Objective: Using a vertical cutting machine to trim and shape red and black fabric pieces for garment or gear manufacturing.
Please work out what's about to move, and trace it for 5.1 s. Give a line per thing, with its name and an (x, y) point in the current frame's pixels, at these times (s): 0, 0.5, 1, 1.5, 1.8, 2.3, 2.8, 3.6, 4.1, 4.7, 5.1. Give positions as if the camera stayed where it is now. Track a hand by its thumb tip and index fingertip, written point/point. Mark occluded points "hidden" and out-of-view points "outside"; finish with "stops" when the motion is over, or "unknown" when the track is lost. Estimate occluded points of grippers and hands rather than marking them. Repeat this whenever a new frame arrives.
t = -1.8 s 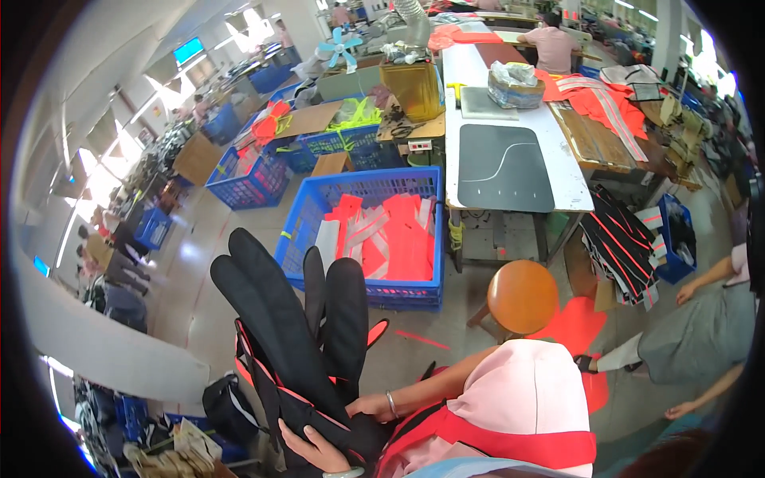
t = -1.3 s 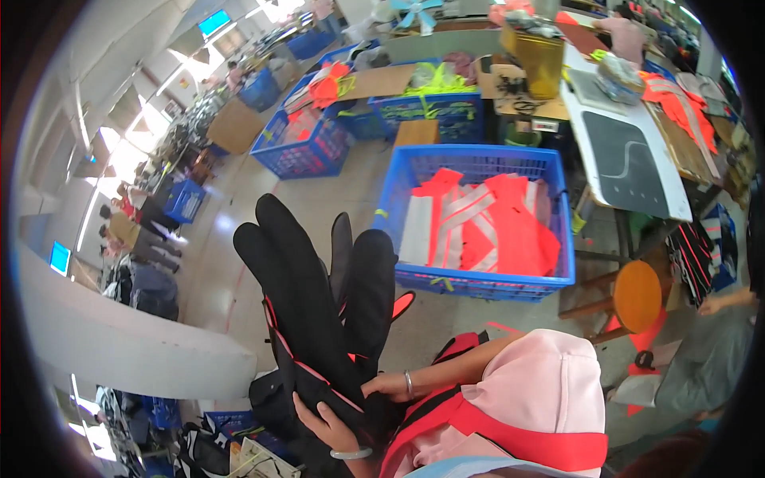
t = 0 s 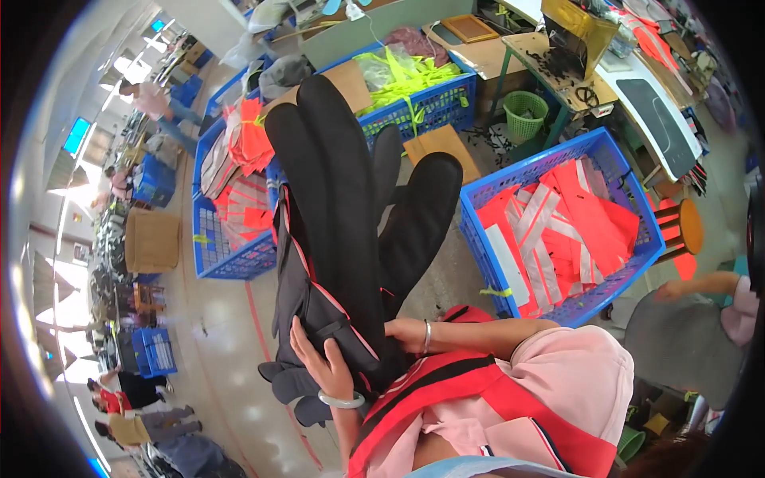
bundle of black and orange padded straps: (335, 269) (330, 97) (356, 35) (375, 10) outside (425, 31) (424, 47) (426, 56) (420, 56) stops
black and orange padded strap: hidden hidden hidden hidden hidden hidden hidden (433, 105) (442, 117) (466, 103) (497, 124)
left hand: (329, 340)/(297, 319) (294, 129)/(282, 108) (332, 46)/(328, 30) (361, 17)/(357, 6) (381, 6)/outside (426, 51)/(418, 44) (398, 43)/(396, 45) (431, 81)/(426, 70) (426, 81)/(423, 71) (424, 97)/(438, 88) (445, 101)/(466, 95)
right hand: (369, 337)/(360, 339) (321, 149)/(314, 148) (349, 63)/(347, 64) (380, 31)/(372, 33) (398, 17)/(391, 19) (439, 54)/(430, 55) (426, 78)/(421, 83) (463, 107)/(470, 110) (466, 130)/(478, 125) (487, 123)/(491, 125) (525, 157)/(528, 155)

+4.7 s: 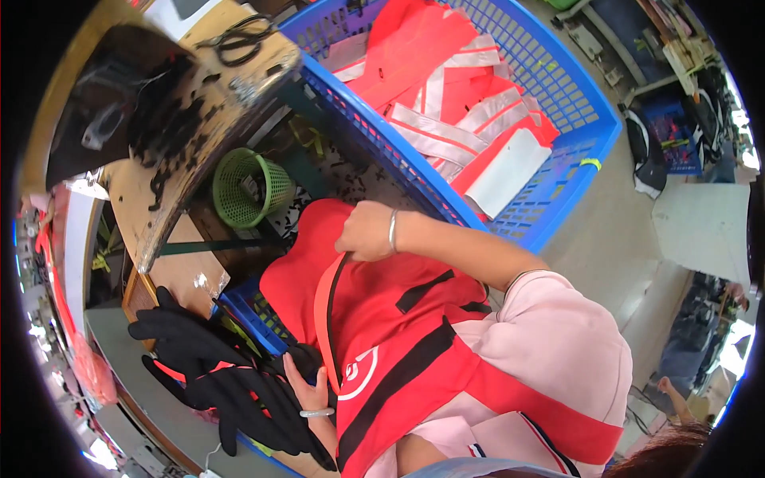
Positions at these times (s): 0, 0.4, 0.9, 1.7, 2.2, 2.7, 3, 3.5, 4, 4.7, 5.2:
black and orange padded strap: (327, 311) (353, 235) (346, 245) (192, 243) (129, 195) (140, 128) (142, 125) (133, 125) (138, 119) (225, 253) (204, 262)
black and orange padded strap: hidden hidden hidden hidden hidden (209, 291) (209, 291) (209, 291) (209, 291) (203, 319) (166, 338)
left hand: (322, 371)/(291, 354) (340, 349)/(308, 316) (297, 300)/(288, 287) (179, 212)/(182, 210) (143, 205)/(148, 199) (134, 160)/(140, 159) (135, 150)/(141, 152) (128, 149)/(134, 152) (113, 160)/(122, 159) (203, 286)/(190, 265) (171, 297)/(158, 271)
right hand: (355, 258)/(352, 249) (418, 169)/(409, 164) (310, 280)/(287, 255) (203, 193)/(204, 180) (159, 188)/(167, 167) (149, 144)/(169, 123) (150, 139)/(173, 118) (146, 133)/(168, 114) (142, 134)/(164, 114) (207, 194)/(222, 209) (192, 193)/(200, 185)

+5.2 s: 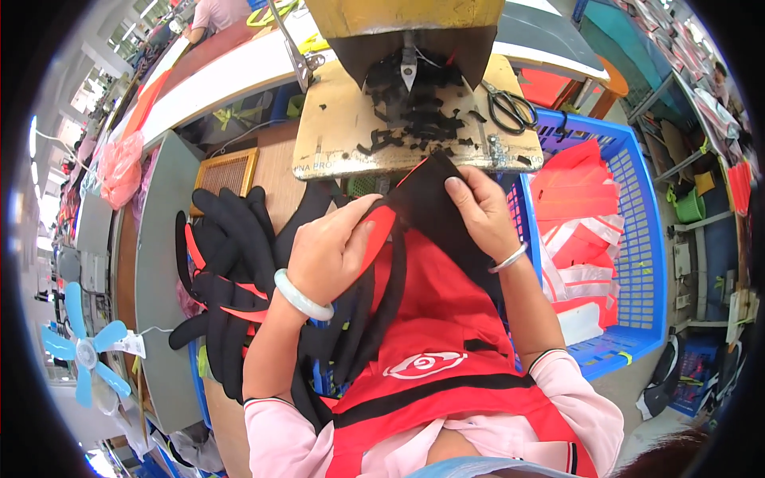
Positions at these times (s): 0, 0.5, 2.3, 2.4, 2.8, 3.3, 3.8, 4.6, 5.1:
black and orange padded strap: (472, 245) (487, 146) (487, 125) (487, 125) (486, 119) (510, 119) (575, 273) stops
black and orange padded strap: (359, 251) (356, 210) (353, 130) (353, 129) (354, 126) (332, 132) (318, 189) (514, 250) (536, 167)
black and orange padded strap: hidden hidden hidden hidden hidden hidden hidden (390, 334) (348, 197)
left hand: (368, 225)/(377, 200) (388, 162)/(389, 146) (383, 109)/(383, 116) (382, 109)/(381, 115) (377, 108)/(380, 111) (350, 109)/(351, 113) (328, 162)/(335, 160) (405, 277)/(379, 210) (379, 177)/(387, 165)
right hand: (449, 184)/(447, 182) (449, 102)/(455, 106) (438, 123)/(446, 120) (437, 122)/(445, 117) (433, 118)/(445, 114) (471, 113)/(478, 109) (402, 213)/(398, 183) (489, 253)/(485, 239) (464, 163)/(465, 155)

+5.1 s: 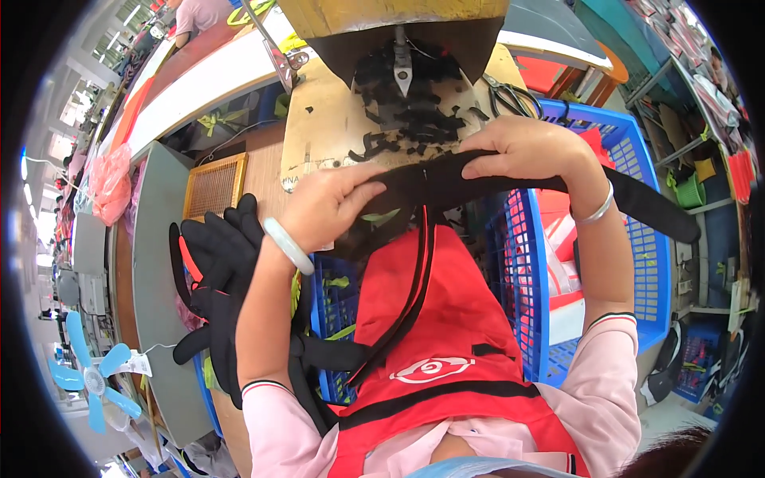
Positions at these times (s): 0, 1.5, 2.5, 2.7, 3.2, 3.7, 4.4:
black and orange padded strap: (550, 177) (543, 183) (527, 195) (522, 187) (503, 156) (496, 145) (489, 129)
black and orange padded strap: (341, 215) (361, 233) (319, 260) (312, 236) (322, 163) (320, 147) (325, 130)
left hand: (374, 190)/(382, 175) (369, 204)/(373, 190) (367, 230)/(363, 218) (361, 210)/(358, 198) (355, 133)/(350, 133) (350, 118)/(353, 114) (352, 103)/(354, 101)
right hand: (468, 172)/(468, 159) (475, 155)/(478, 146) (463, 196)/(453, 183) (466, 179)/(465, 167) (450, 126)/(450, 123) (444, 111)/(444, 107) (441, 98)/(443, 94)

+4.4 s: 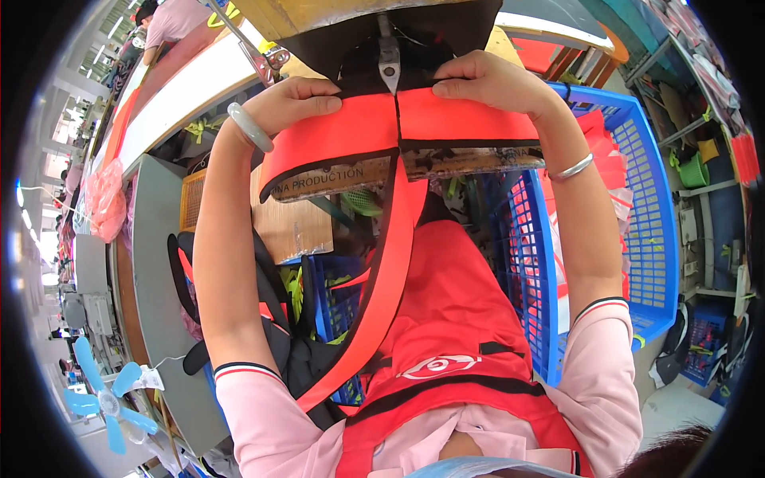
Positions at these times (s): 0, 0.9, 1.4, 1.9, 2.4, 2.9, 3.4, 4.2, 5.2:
black and orange padded strap: (490, 119) (594, 262) (594, 262) (594, 262) (594, 262) (594, 262) (594, 262) hidden hidden
black and orange padded strap: (311, 137) (330, 300) (527, 290) (527, 248) (561, 181) (532, 125) (541, 115) (510, 280) (531, 176)
black and orange padded strap: hidden hidden (368, 321) (356, 273) (283, 209) (282, 164) (275, 157) (380, 304) (279, 207)
left hand: (338, 104)/(341, 100) (305, 266)/(310, 262) (366, 256)/(368, 254) (394, 241)/(390, 230) (371, 176)/(352, 169) (358, 134)/(340, 132) (332, 118)/(331, 118) (439, 278)/(426, 257) (348, 189)/(336, 165)
right hand: (437, 92)/(439, 87) (384, 283)/(393, 223) (467, 259)/(477, 241) (464, 206)/(457, 191) (462, 149)/(467, 140) (440, 112)/(448, 102) (478, 90)/(483, 83) (486, 219)/(467, 220) (457, 172)/(473, 156)

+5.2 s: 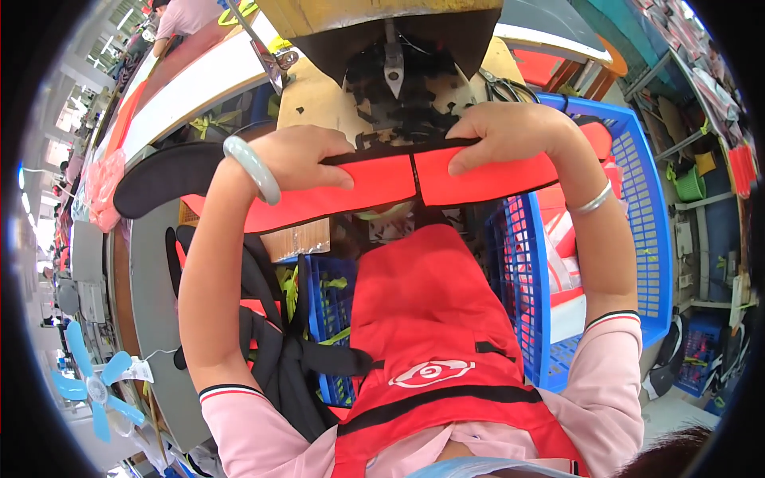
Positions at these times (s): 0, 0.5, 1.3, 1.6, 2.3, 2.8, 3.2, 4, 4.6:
black and orange padded strap: (520, 167) (488, 126) (477, 119) (479, 112) (588, 262) (588, 262) (588, 262) (588, 262) hidden
black and orange padded strap: (281, 197) (288, 161) (293, 152) (295, 141) (295, 212) (274, 160) (277, 143) (265, 182) (593, 255)
left hand: (348, 182)/(338, 160) (343, 147)/(332, 128) (337, 137)/(324, 121) (339, 126)/(325, 115) (332, 197)/(334, 178) (314, 137)/(320, 120) (321, 121)/(317, 107) (292, 152)/(287, 132) (330, 296)/(334, 255)
right hand: (452, 168)/(468, 155) (435, 133)/(450, 129) (434, 121)/(445, 115) (436, 118)/(445, 112) (449, 175)/(443, 141) (420, 116)/(425, 115) (421, 98)/(426, 96) (440, 122)/(445, 95) (593, 261)/(603, 241)

